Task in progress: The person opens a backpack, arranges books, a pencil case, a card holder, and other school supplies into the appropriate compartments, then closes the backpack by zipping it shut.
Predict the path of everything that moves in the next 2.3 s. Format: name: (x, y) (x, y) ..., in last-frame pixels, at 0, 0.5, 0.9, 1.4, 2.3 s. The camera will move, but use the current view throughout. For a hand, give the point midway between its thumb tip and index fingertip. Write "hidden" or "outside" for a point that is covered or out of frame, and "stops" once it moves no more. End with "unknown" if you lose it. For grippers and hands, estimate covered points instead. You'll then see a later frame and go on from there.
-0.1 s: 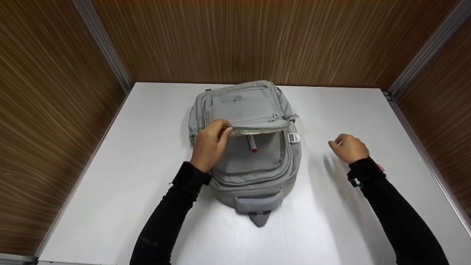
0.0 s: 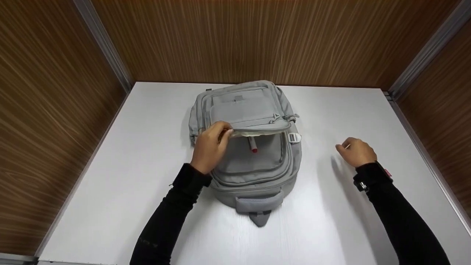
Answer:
left hand: (236, 128) (236, 136) stops
right hand: (343, 145) (364, 162) (376, 168) (376, 171) unknown

